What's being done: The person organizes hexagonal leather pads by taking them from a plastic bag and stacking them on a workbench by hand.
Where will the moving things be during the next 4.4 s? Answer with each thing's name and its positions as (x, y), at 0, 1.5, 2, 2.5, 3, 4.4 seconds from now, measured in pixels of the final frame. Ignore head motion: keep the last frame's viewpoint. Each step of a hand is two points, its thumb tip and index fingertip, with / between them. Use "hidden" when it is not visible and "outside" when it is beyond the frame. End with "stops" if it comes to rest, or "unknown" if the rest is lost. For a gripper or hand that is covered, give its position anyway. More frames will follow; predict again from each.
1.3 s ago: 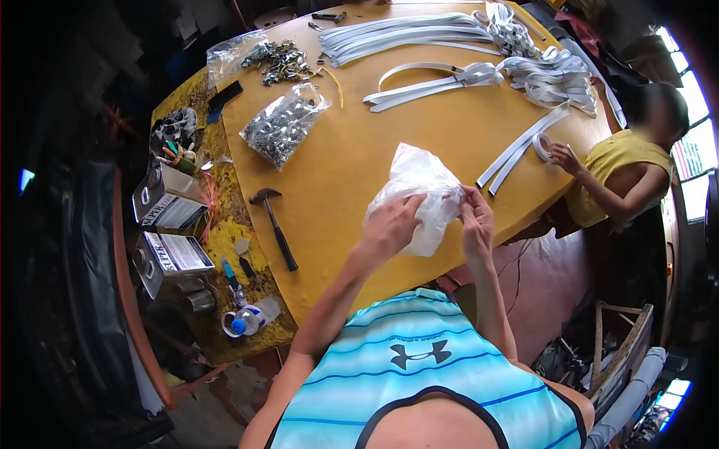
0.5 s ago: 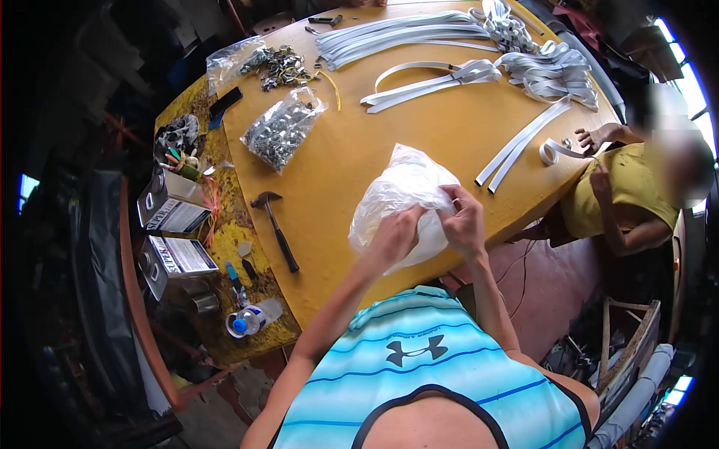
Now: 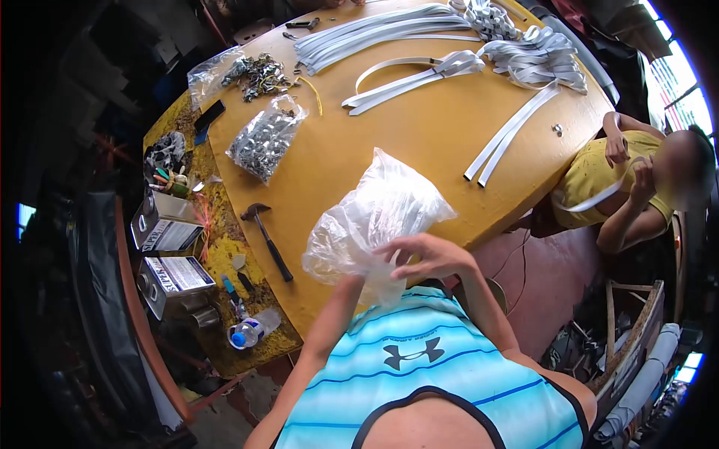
white plastic bag: (376, 222) (371, 240) (376, 239) (390, 213) (417, 185) (399, 191)
large bunch of beige hexagonal pads: hidden hidden hidden (360, 234) (286, 241) (292, 246)
left hand: (399, 224)/(400, 211) (397, 256)/(398, 237) (393, 246)/(388, 226) (367, 243)/(349, 223) (286, 249)/(270, 242) (293, 245)/(299, 231)
right hand: (396, 273)/(377, 255) (415, 181)/(411, 187) (418, 184)/(416, 194) (444, 174)/(437, 181) (469, 166)/(461, 171) (333, 263)/(334, 261)

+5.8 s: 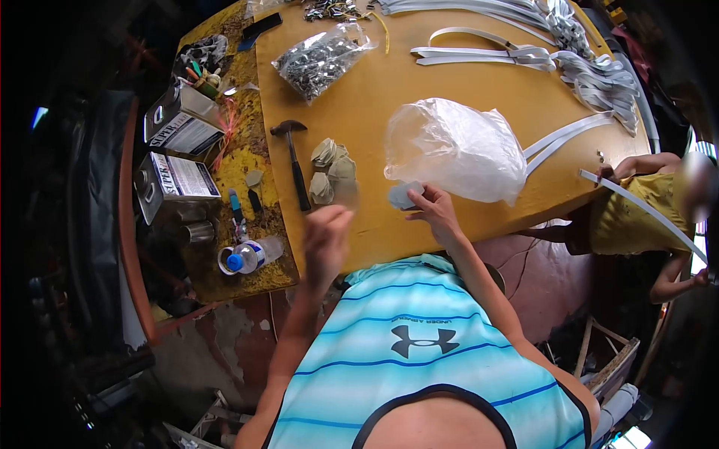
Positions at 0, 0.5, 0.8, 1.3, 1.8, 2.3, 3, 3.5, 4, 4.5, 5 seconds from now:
thin stack of hexagonal leather pads: (404, 195) (390, 208) (385, 198) (389, 203) (394, 200) (388, 206) (388, 203) (395, 197) (391, 209) (397, 195) (411, 187)
left hand: (347, 224)/(349, 216) (373, 211)/(371, 206) (370, 209)/(370, 205) (382, 221)/(379, 206) (384, 221)/(383, 206) (380, 210)/(383, 198) (378, 208)/(379, 203) (373, 218)/(377, 214) (383, 219)/(387, 215) (394, 214)/(389, 207) (315, 184)/(322, 184)
right hand: (411, 190)/(405, 190) (394, 208)/(392, 198) (394, 197)/(391, 195) (395, 205)/(389, 188) (398, 214)/(389, 190) (393, 219)/(388, 212) (397, 205)/(389, 207) (415, 200)/(408, 196) (401, 214)/(393, 223) (403, 201)/(397, 206) (424, 189)/(421, 195)

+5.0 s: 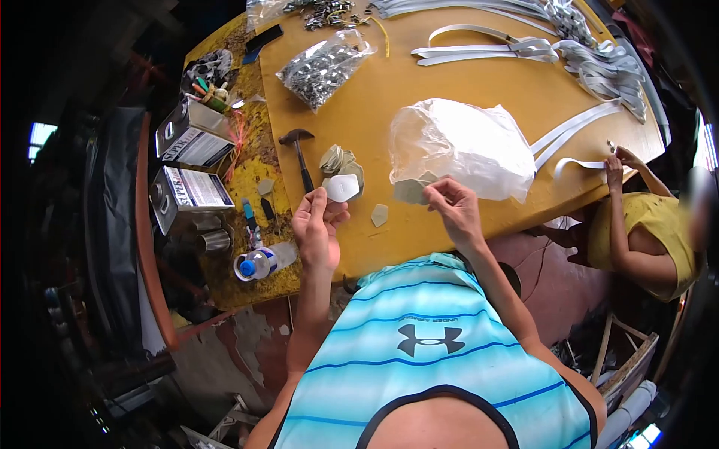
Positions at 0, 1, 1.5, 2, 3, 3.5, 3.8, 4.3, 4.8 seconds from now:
thin stack of hexagonal leather pads: (413, 189) (421, 183) (423, 186) (397, 206) (416, 190) (388, 202) (406, 194) (413, 196) hidden
hexagonal leather pad: (342, 187) (339, 188) (326, 205) (349, 218) (377, 233) stops
hexagonal leather pad: hidden hidden hidden hidden hidden hidden (354, 193) (375, 212) hidden
left hand: (318, 191)/(326, 190) (318, 204)/(320, 199) (330, 240)/(326, 235) (374, 208)/(375, 208) (362, 235)/(357, 229) (382, 213)/(376, 207) (338, 197)/(339, 192) (363, 237)/(363, 232) (363, 207)/(361, 203)
right hand: (426, 190)/(424, 196) (431, 186)/(430, 191) (432, 188)/(431, 193) (405, 210)/(405, 213) (415, 197)/(419, 181) (397, 198)/(390, 206) (413, 194)/(409, 197) (421, 200)/(421, 198) (393, 216)/(393, 208)

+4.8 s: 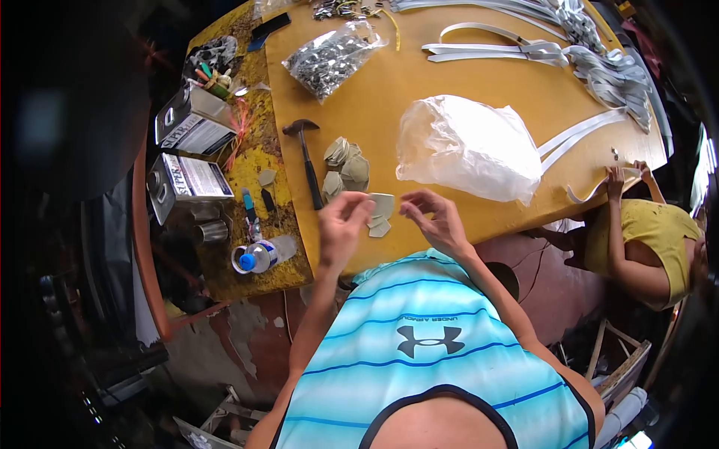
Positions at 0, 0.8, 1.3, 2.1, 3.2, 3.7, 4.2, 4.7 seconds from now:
white plastic bag: (470, 147) (476, 158) (513, 163) (474, 159) stops
thick stack of white hexagonal pads: hidden hidden hidden hidden (338, 208) (318, 214) (347, 201) (357, 197)
left hand: (370, 203)/(368, 199) (403, 193)/(405, 189) (503, 169)/(509, 161) (343, 195)/(327, 169) (318, 213)/(329, 185) (300, 215)/(308, 194) (331, 202)/(335, 175) (340, 189)/(350, 175)
right hand: (401, 213)/(400, 205) (482, 212)/(490, 210) (549, 224)/(553, 224) (480, 214)/(479, 163) (354, 181)/(352, 177) (348, 166)/(357, 146) (355, 213)/(346, 177) (368, 208)/(367, 192)

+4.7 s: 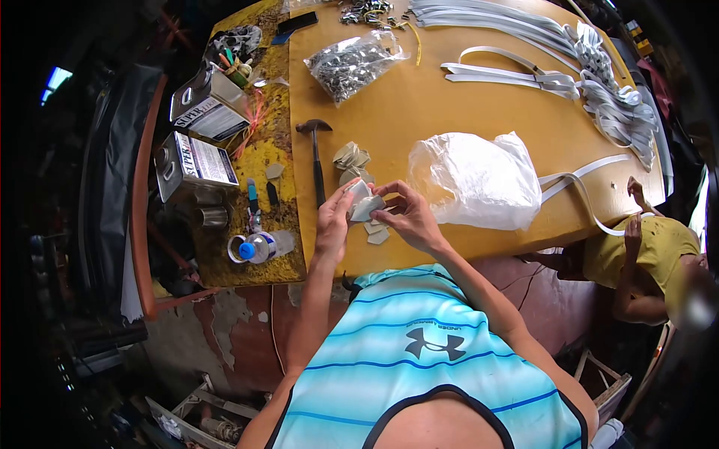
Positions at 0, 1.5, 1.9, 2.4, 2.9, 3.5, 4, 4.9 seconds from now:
thick stack of white hexagonal pads: (364, 201) (395, 208) (400, 211) (413, 214) (440, 200) (417, 206) (409, 206) (426, 207)
left hand: (349, 191)/(359, 179) (384, 198)/(384, 189) (390, 200)/(384, 195) (399, 216)/(395, 215) (371, 214)/(372, 214) (402, 219)/(400, 205) (395, 223)/(394, 217) (356, 212)/(355, 207)
right hand: (374, 213)/(375, 198) (402, 208)/(404, 203) (413, 188)/(389, 185) (421, 195)/(402, 194) (446, 199)/(439, 177) (422, 220)/(411, 181) (410, 228)/(398, 191) (444, 191)/(421, 185)

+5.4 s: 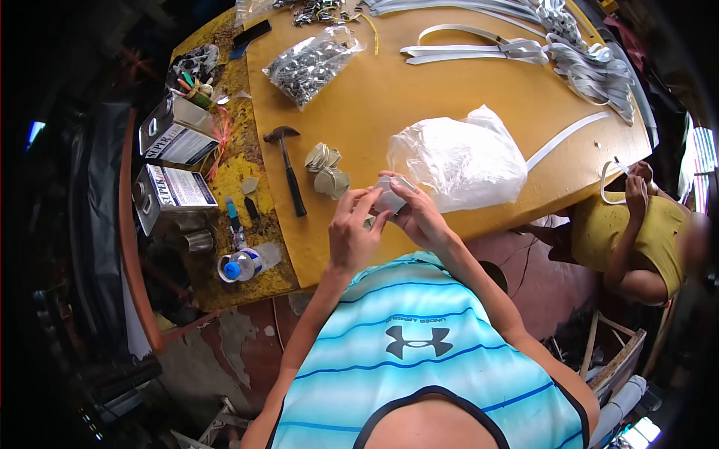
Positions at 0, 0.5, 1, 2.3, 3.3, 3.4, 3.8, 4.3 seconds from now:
thick stack of white hexagonal pads: (391, 195) (389, 193) (387, 196) (405, 187) (394, 194) (394, 194) (390, 200) (393, 202)
left hand: (388, 215)/(381, 193) (387, 220)/(382, 205) (371, 201)/(367, 200) (353, 212)/(353, 209) (359, 207)/(357, 196) (358, 208)/(358, 197) (377, 213)/(369, 201) (371, 208)/(366, 204)
right hand: (399, 181)/(383, 175) (395, 183)/(384, 174) (392, 183)/(382, 174) (410, 185)/(408, 168) (390, 216)/(388, 176) (389, 217)/(387, 177) (379, 225)/(378, 183) (382, 216)/(378, 186)

